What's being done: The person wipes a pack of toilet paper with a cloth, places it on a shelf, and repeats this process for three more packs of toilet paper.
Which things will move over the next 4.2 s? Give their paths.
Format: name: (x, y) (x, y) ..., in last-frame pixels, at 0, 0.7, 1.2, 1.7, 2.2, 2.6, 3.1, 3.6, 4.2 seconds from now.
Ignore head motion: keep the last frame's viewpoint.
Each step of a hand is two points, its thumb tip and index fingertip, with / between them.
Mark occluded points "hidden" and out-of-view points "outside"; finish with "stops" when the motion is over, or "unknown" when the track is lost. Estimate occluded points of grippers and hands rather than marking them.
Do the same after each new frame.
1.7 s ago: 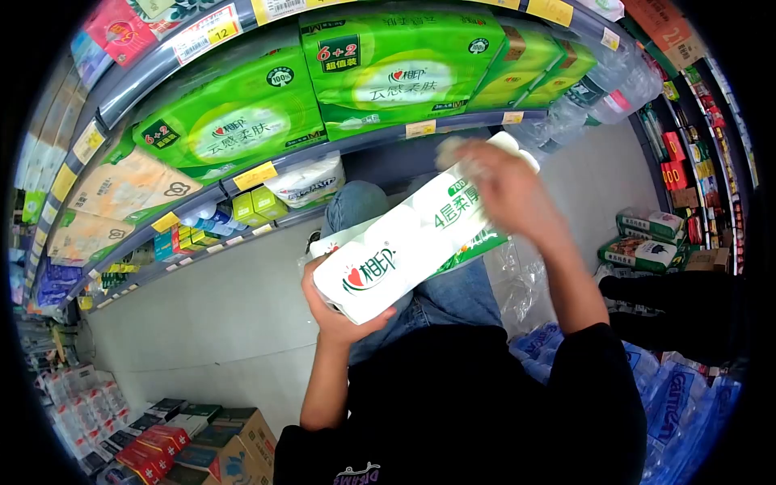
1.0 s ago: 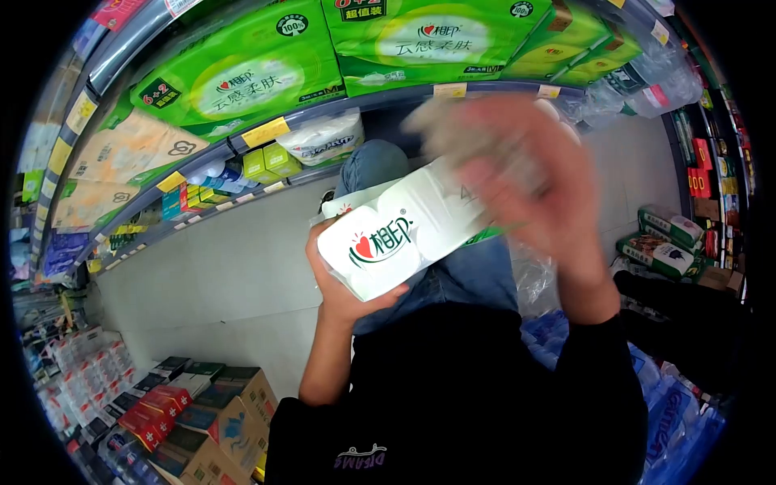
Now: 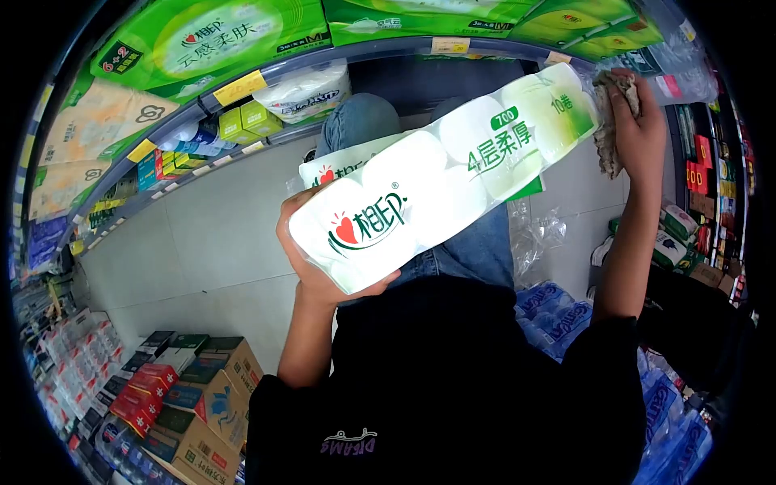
beige wiping cloth: (612, 119) (371, 335) (308, 247) (500, 125) (573, 128) (599, 154) (542, 100) (369, 169) (590, 149)
white and green tulip toilet paper pack: (443, 176) (434, 170) (443, 156) (453, 159) (453, 131) (459, 152) (427, 165) (446, 158) (445, 156)
left hand: (400, 273)/(304, 197) (396, 262)/(302, 183) (327, 205)/(316, 169) (386, 269)/(292, 182) (368, 238)/(286, 169) (310, 151)/(330, 140) (286, 143)/(335, 139) (280, 166)/(316, 154) (274, 151)/(294, 142)
right hand: (616, 90)/(616, 71) (374, 395)/(362, 375) (356, 287)/(319, 263) (510, 152)/(492, 113) (574, 96)/(563, 80) (595, 126)/(585, 114) (535, 115)/(530, 83) (338, 243)/(321, 224) (583, 123)/(566, 108)

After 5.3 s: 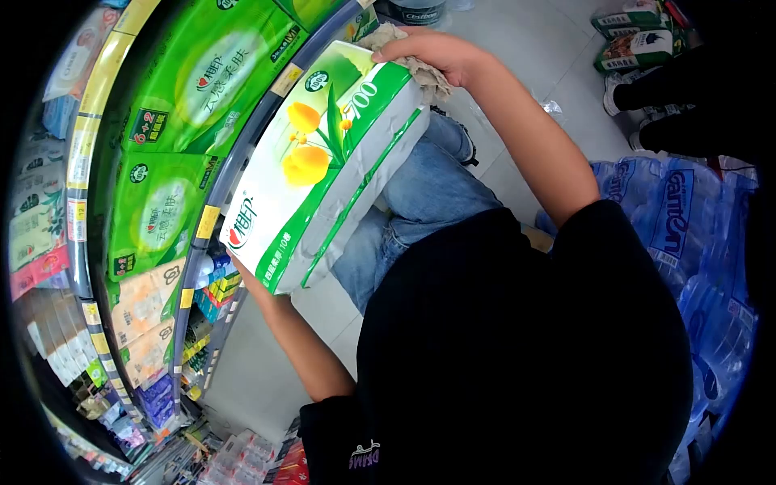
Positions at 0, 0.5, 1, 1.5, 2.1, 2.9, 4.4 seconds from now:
beige wiping cloth: (418, 70) (428, 59) (437, 68) (445, 77) (422, 101) (419, 121) (330, 121)
white and green tulip toilet paper pack: (313, 164) (305, 164) (311, 169) (297, 192) (347, 155) (374, 157) (385, 133)
white and green tulip toilet paper pack: (364, 204) (361, 202) (362, 202) hidden hidden hidden (402, 114)
left hand: (240, 235)/(242, 218) (223, 257)/(257, 238) (226, 249)/(263, 229) (208, 279)/(232, 257) (283, 196)/(307, 183) (320, 189)/(340, 184) (307, 68)/(288, 70)
right hand: (374, 58)/(364, 59) (378, 42)/(378, 51) (354, 44)/(351, 74) (357, 48)/(354, 82) (381, 92)/(385, 109) (390, 115)/(392, 129) (313, 141)/(299, 140)

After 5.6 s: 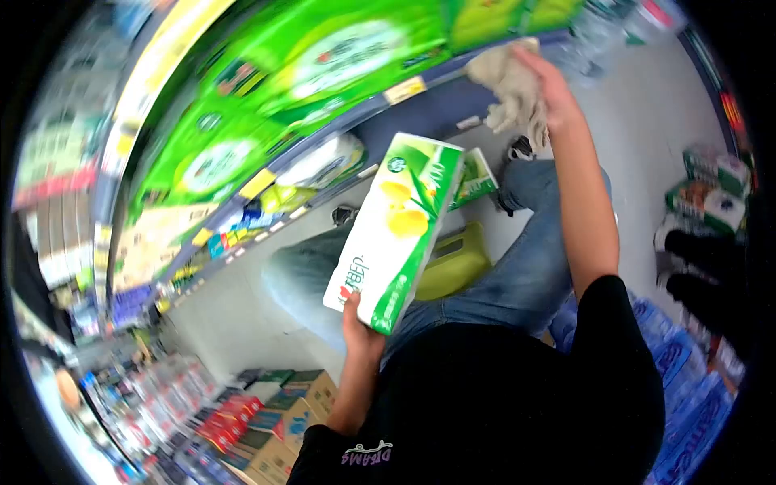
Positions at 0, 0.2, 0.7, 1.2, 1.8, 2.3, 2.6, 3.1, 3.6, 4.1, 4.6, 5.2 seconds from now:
beige wiping cloth: (512, 91) (484, 112) (453, 153) (330, 243) (452, 138) (329, 315) (337, 244) (306, 226) (393, 152) (466, 204) (501, 184) (503, 182)
white and green tulip toilet paper pack: (395, 230) (362, 245) (397, 252) (382, 259) (396, 251) (405, 231) (403, 238) (392, 241) (393, 241) (349, 235) (400, 202) (430, 189)
left hand: (355, 291)/(361, 273) (320, 345)/(310, 312) (379, 329)/(320, 296) (373, 325)/(295, 307) (371, 324)/(306, 304) (377, 321)/(317, 298) (378, 321)/(317, 303) (373, 323)/(307, 301) (371, 322)/(312, 298) (299, 322)/(280, 293) (335, 210)/(338, 209) (377, 194)/(377, 202)
right hand: (516, 49)/(495, 53) (499, 75)/(473, 71) (457, 131)/(451, 107) (362, 275)/(329, 256) (458, 133)/(425, 115) (312, 365)/(304, 356) (357, 272)/(340, 257) (349, 281)/(324, 273) (423, 176)/(389, 166) (440, 201)/(405, 137) (465, 170)/(465, 168) (480, 163)/(479, 164)

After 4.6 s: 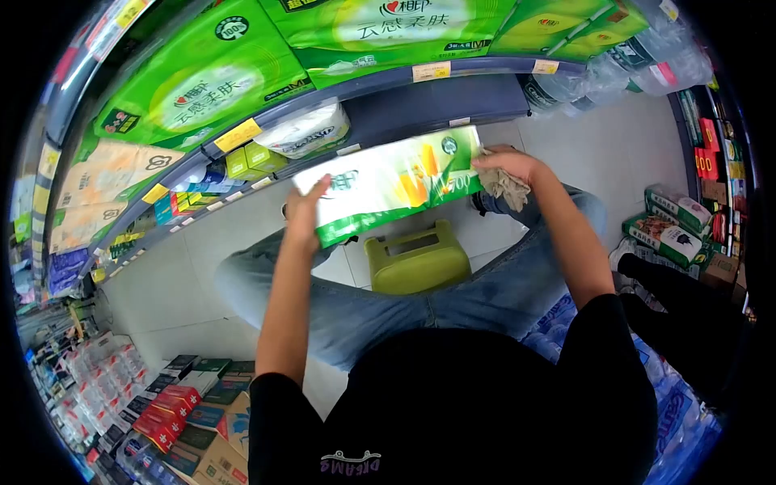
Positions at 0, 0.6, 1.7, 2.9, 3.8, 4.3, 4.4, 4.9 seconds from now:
beige wiping cloth: (503, 183) (489, 183) (479, 176) (492, 180) (486, 181) (488, 182) (486, 184) (517, 162)
white and green tulip toilet paper pack: (390, 184) (412, 176) (424, 182) (434, 183) (431, 188) (434, 187) (430, 187) (445, 185)
left hand: (329, 179)/(326, 179) (358, 174)/(353, 184) (366, 174)/(370, 184) (368, 175)/(375, 184) (369, 182)/(374, 190) (369, 182)/(377, 191) (369, 183)/(374, 191) (371, 178)/(351, 172)
right hand: (473, 162)/(467, 161) (471, 162)/(467, 163) (480, 161)/(476, 168) (473, 155)/(465, 172) (468, 160)/(463, 174) (470, 161)/(461, 173) (467, 158)/(454, 172) (486, 155)/(485, 151)

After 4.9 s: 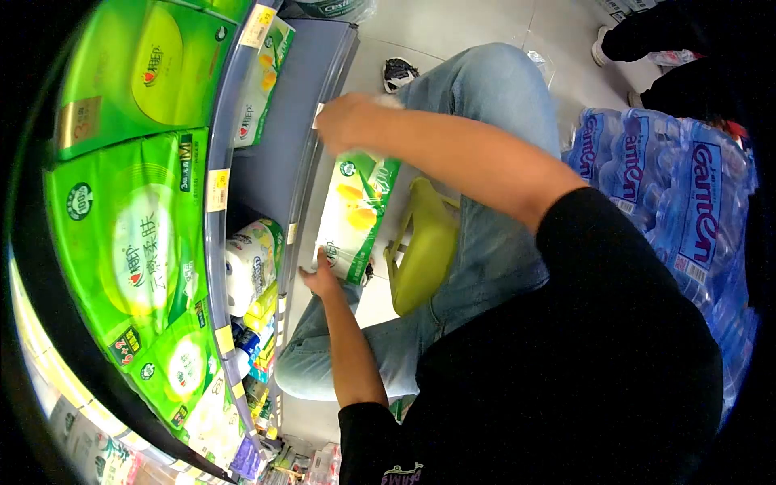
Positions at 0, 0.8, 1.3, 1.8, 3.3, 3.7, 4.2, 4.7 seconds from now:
beige wiping cloth: (378, 107) (362, 187) (329, 84) (316, 68) (223, 321) (333, 432) (211, 220) (333, 427)
white and green tulip toilet paper pack: (261, 82) (266, 78) (270, 100) (272, 128) (321, 375) (310, 337) (314, 361) (317, 346)
left hand: (316, 249)/(306, 254) (247, 135)/(236, 139) (271, 131)/(254, 132) (283, 173)/(244, 181) (366, 414)/(324, 420) (373, 398)/(330, 404) (376, 409)/(335, 418) (348, 411)/(339, 406)
right hand: (344, 147)/(343, 139) (344, 237)/(339, 232) (310, 69)/(314, 45) (292, 64)/(283, 40) (236, 322)/(209, 320) (364, 455)/(345, 458) (177, 221)/(165, 211) (368, 456)/(347, 458)

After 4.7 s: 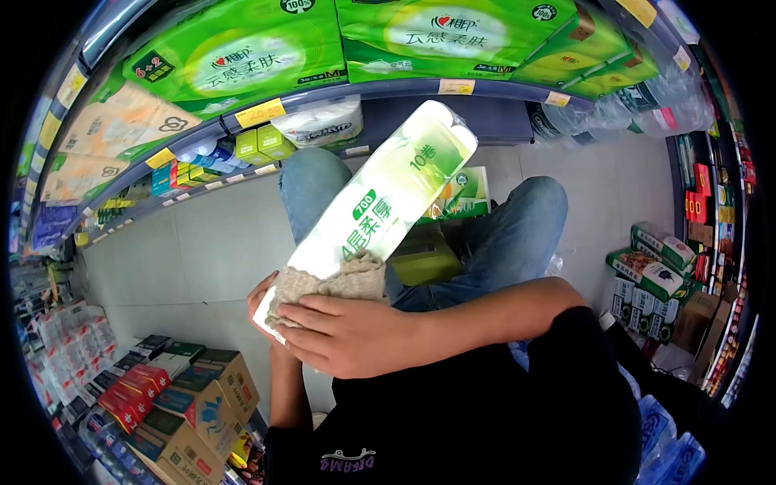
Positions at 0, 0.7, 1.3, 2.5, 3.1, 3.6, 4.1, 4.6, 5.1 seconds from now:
beige wiping cloth: (330, 285) (492, 143) (442, 175) (453, 164) (467, 210) (482, 228) (488, 155) (352, 178) (336, 184)
white and green tulip toilet paper pack: (370, 218) (367, 243) (359, 251) (356, 249) (364, 237) (338, 195) (312, 187) (336, 245) (349, 221)
left hand: (285, 296)/(270, 283) (297, 328)/(244, 278) (287, 320)/(237, 259) (291, 318)/(242, 259) (295, 316)/(242, 259) (228, 287)/(233, 258) (215, 235)/(234, 224) (225, 268)/(264, 248) (232, 265)/(266, 242)
right hand: (319, 352)/(291, 334) (489, 126)/(473, 96) (437, 175)/(404, 160) (445, 142)/(431, 112) (472, 190)/(446, 163) (457, 219)/(446, 152) (492, 130)/(482, 109) (356, 206)/(332, 175) (343, 233)/(320, 215)

